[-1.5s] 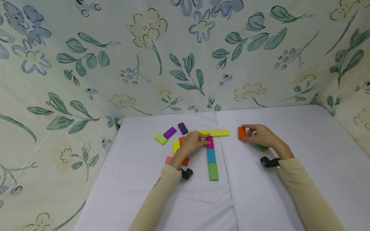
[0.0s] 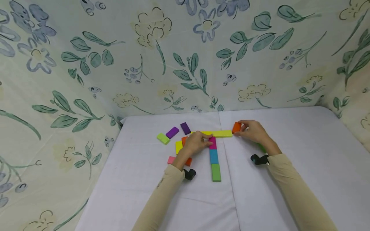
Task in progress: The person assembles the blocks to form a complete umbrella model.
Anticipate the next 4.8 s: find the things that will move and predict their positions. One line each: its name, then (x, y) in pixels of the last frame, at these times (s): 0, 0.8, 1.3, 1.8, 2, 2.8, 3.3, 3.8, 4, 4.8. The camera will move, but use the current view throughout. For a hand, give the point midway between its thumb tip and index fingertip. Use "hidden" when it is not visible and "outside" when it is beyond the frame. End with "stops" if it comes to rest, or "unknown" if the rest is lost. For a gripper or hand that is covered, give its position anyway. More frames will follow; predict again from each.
green block: (262, 148) (262, 148) (263, 143) (261, 140) (261, 140) (257, 133) (244, 119) (234, 117) (232, 117) (230, 119)
right hand: (240, 128) (257, 131) (268, 142) (266, 142) (266, 142) (263, 134) (250, 121) (239, 118) (237, 118) (235, 119)

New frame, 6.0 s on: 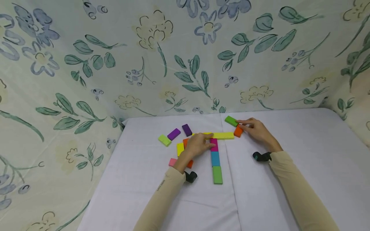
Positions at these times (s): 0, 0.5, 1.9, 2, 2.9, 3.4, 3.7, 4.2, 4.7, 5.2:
dark purple block: (187, 130) (188, 131) (190, 125) (189, 126) (207, 117) (219, 116) stops
left hand: (217, 140) (193, 126) (192, 128) (191, 128) (209, 119) (221, 117) (221, 118) (219, 119) stops

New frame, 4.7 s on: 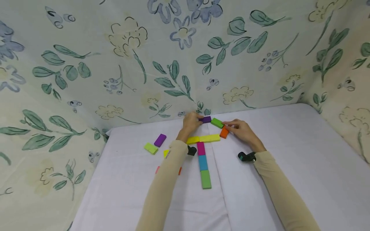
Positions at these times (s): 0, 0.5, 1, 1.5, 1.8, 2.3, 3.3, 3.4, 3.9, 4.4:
bright purple block: (160, 141) (160, 141) (160, 141) (160, 141) (160, 141) (160, 141) (160, 141) (160, 141) (159, 140) (171, 128)
left hand: (205, 120) (203, 120) (203, 121) (204, 121) (204, 120) (204, 120) (168, 127) (165, 130) (164, 140) (175, 129)

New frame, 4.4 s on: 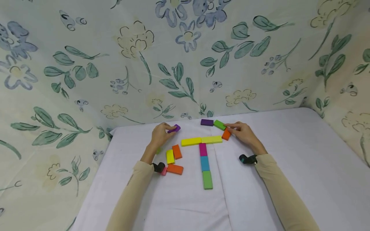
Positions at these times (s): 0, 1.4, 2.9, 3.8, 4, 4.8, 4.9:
bright purple block: (174, 129) (194, 122) stops
left hand: (178, 130) (199, 123) (187, 124) (158, 145) (158, 147) stops

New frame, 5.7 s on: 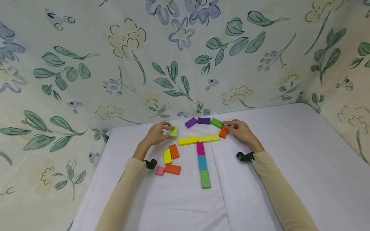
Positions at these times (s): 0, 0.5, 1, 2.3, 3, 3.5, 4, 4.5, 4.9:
lime green block: (174, 131) (179, 130) stops
orange block: (174, 151) (174, 151) (174, 151) (174, 151) (174, 151) (173, 147) (174, 141) stops
left hand: (176, 133) (182, 132) (183, 131) (176, 135) (178, 151) (176, 150) (178, 143) stops

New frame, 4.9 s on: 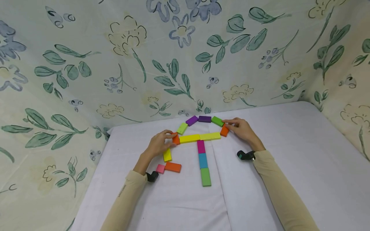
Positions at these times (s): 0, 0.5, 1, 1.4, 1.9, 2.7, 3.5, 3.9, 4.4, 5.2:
left hand: (179, 140) (179, 140) (179, 139) (179, 140) (180, 139) (185, 137) (184, 134) (189, 121) (194, 122) (193, 121)

